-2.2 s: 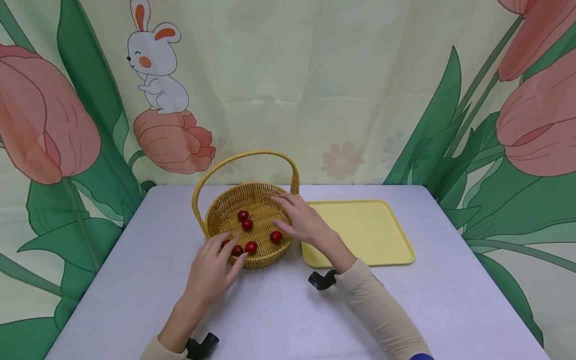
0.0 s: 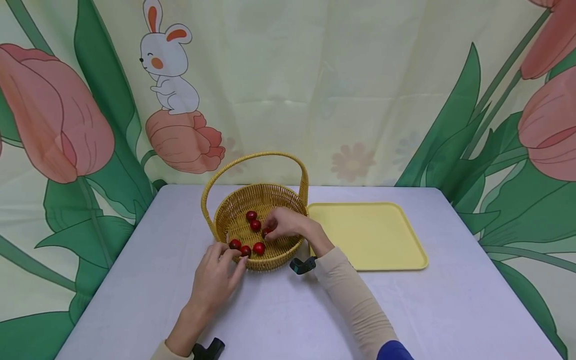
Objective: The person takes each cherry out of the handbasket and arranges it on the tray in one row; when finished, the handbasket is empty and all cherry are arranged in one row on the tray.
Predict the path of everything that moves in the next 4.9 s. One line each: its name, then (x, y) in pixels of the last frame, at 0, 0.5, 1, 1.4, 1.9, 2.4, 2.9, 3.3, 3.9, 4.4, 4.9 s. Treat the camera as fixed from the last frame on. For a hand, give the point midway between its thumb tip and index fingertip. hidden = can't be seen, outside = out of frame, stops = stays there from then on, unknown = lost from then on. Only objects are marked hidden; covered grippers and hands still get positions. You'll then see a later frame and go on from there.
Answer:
red cherry: (268, 231) (265, 228) (279, 224) (292, 218) (308, 206) (324, 197) (321, 205) (317, 210) stops
left hand: (244, 260) (244, 260) (243, 260) (236, 255) stops
right hand: (267, 237) (264, 233) (281, 225) (294, 220) (308, 209) (325, 199) (322, 206) (318, 211) (317, 211) (320, 204) (321, 195)

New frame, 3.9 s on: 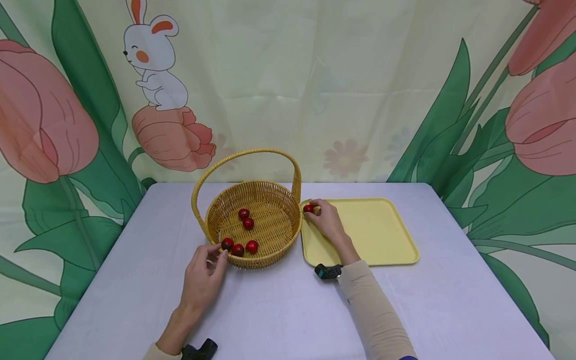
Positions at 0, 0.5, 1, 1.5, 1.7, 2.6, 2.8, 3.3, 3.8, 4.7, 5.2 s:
red cherry: (252, 246) (252, 246) (252, 246) (252, 246) (252, 246) (252, 246) (252, 246) (252, 246) (251, 245) (272, 223) (292, 214)
right hand: (310, 208) (313, 201) (314, 192) (304, 192) (296, 196) (258, 223) (252, 229) (251, 247) (251, 250) (271, 228) (291, 219)

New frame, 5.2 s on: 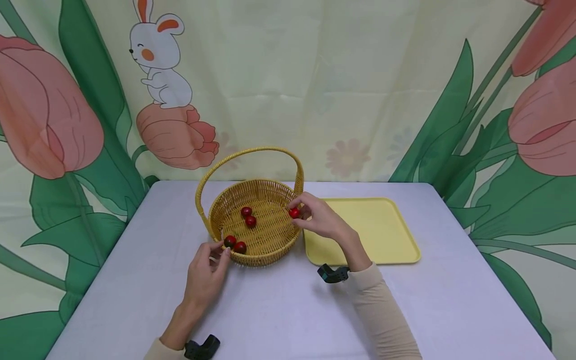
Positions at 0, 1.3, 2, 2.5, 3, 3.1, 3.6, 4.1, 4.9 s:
red cherry: (294, 212) (322, 207) stops
right hand: (294, 217) (324, 207) (324, 207) (326, 205) (325, 196) (324, 194) (315, 191) (288, 202) (247, 227)

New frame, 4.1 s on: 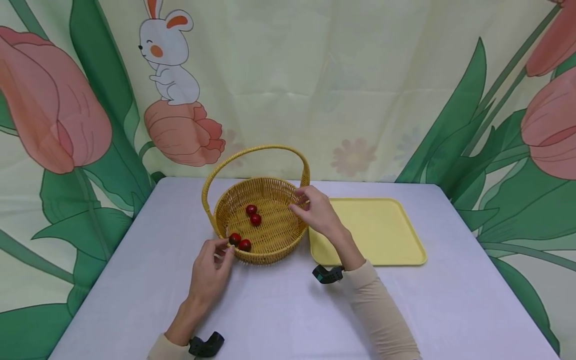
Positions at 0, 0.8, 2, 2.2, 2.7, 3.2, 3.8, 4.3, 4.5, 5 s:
red cherry: (245, 245) (245, 245) (244, 243) (248, 239) (262, 224) (285, 214) (313, 198) (329, 199) (333, 201) (338, 205)
right hand: (294, 201) (252, 226) (247, 248) (249, 243) (264, 227) (287, 217) (316, 202) (333, 201) (337, 202) (341, 205)

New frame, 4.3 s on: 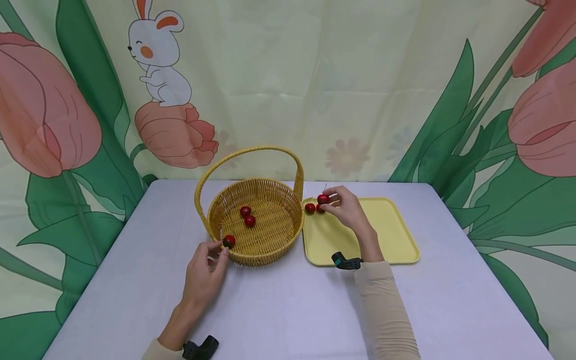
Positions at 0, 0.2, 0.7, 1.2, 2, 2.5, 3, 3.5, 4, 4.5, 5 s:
red cherry: (323, 199) (327, 201) (332, 205) stops
right hand: (326, 201) (331, 202) (335, 205) (336, 205) (326, 190) (306, 194) (275, 202) (257, 208) (250, 217) (249, 226) (251, 224)

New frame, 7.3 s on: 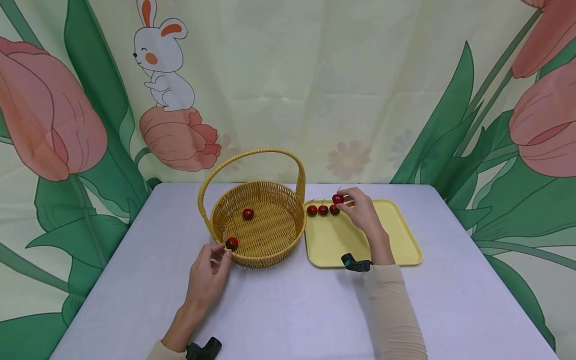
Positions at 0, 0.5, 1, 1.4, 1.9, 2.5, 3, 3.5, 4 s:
red cherry: (337, 199) (343, 205) (345, 209) stops
right hand: (341, 200) (346, 205) (349, 208) (349, 208) (348, 200) (335, 196) (318, 198) (292, 201) (260, 214)

